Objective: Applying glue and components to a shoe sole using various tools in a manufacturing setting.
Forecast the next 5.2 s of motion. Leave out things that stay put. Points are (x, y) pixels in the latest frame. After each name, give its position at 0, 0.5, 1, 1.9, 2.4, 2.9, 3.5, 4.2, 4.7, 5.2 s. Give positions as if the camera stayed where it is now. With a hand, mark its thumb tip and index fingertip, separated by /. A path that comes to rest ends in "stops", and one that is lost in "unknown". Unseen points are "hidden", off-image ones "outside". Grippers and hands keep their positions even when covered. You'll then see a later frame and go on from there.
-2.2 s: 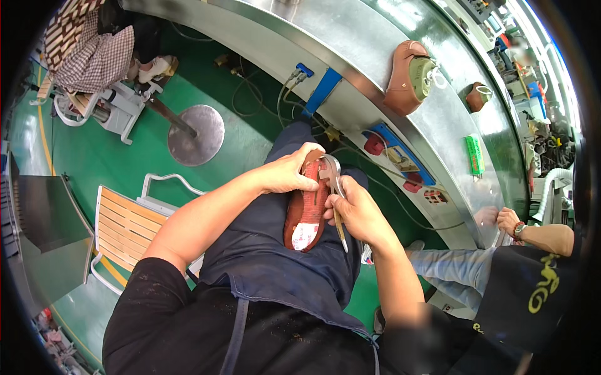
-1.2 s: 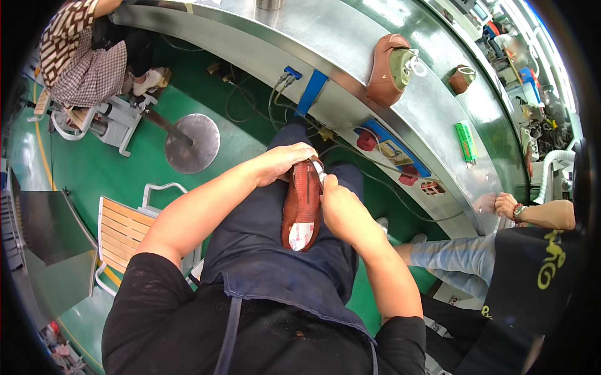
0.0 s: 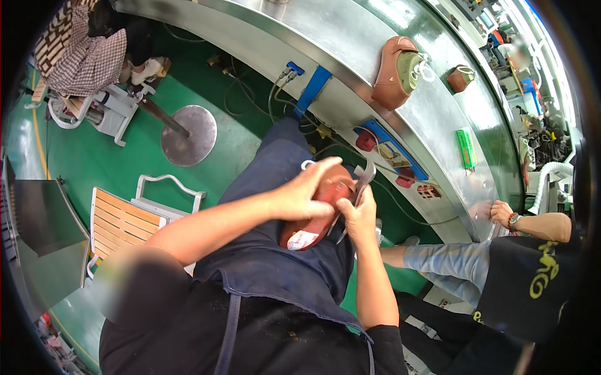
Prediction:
brown leather shoe on a green last: (317, 208) (316, 212) (307, 207) (308, 205) (307, 208) (306, 210) (311, 209) (334, 206) (353, 168) (357, 180)
metal lasting pliers: (358, 195) (356, 214) (338, 206) (331, 230) (327, 234) (345, 186) (332, 207) (341, 238) (373, 223) (367, 205)
left hand: (328, 211)/(336, 160) (320, 228)/(317, 186) (317, 204)/(306, 186) (302, 205)/(303, 184) (323, 184)/(323, 168) (325, 188)/(322, 165) (315, 208)/(308, 188) (329, 255)/(327, 240) (356, 160)/(353, 150) (361, 165)/(348, 165)
right hand: (337, 196)/(348, 178) (359, 195)/(353, 186) (341, 174)/(331, 180) (325, 225)/(317, 226) (322, 230)/(313, 232) (346, 193)/(344, 172) (334, 214)/(334, 197) (342, 244)/(346, 224) (367, 223)/(368, 215) (366, 213)/(361, 194)

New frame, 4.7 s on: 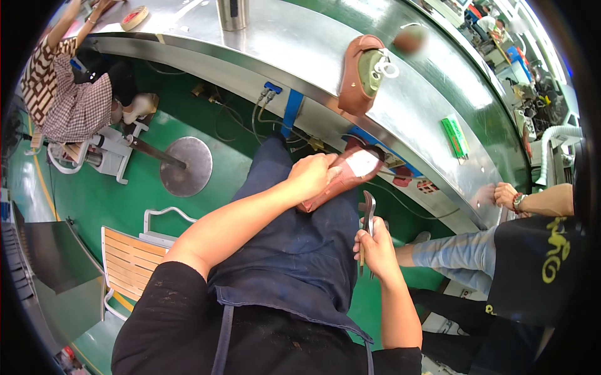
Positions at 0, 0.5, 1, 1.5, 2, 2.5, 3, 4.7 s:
brown leather shoe on a green last: (340, 178) (346, 189) (345, 194) (347, 197) (347, 197) (345, 197) (343, 196) (329, 220)
metal lasting pliers: (367, 230) (356, 212) (362, 212) (372, 217) (369, 208) (350, 197) (341, 199) (355, 206)
left hand: (340, 170)/(337, 160) (346, 173)/(335, 175) (333, 207)/(338, 178) (323, 209)/(339, 180) (326, 208)/(340, 184) (323, 208)/(333, 186) (317, 209)/(310, 160) (309, 194)/(313, 167)
right hand: (361, 231)/(362, 223) (357, 222)/(351, 203) (358, 209)/(354, 211) (370, 222)/(365, 209) (371, 202)/(370, 168) (352, 210)/(350, 171) (343, 209)/(345, 185) (349, 203)/(354, 197)

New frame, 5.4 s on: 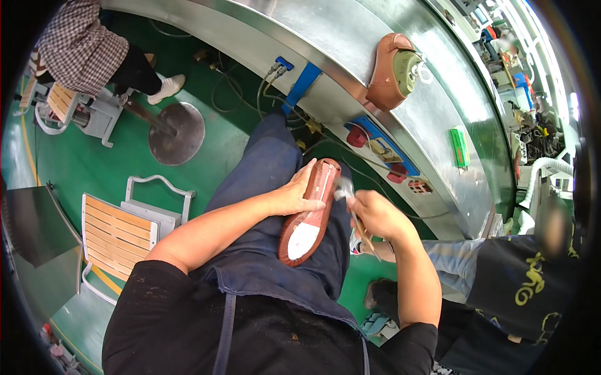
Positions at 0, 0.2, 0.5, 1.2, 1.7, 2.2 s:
brown leather shoe on a green last: (310, 212) (313, 213) (311, 213) (310, 213) (313, 214) (380, 199)
metal lasting pliers: (355, 214) (361, 215) (342, 181) (339, 201) (429, 165) (471, 159)
left hand: (323, 207)/(311, 158) (324, 212)/(314, 159) (322, 215)/(315, 160) (322, 219)/(309, 178) (319, 233)/(318, 208) (341, 190)/(397, 164)
right hand: (348, 204)/(355, 215) (358, 212)/(357, 215) (346, 190)/(352, 188) (338, 190)/(331, 203) (423, 171)/(425, 158) (423, 239)/(389, 193)

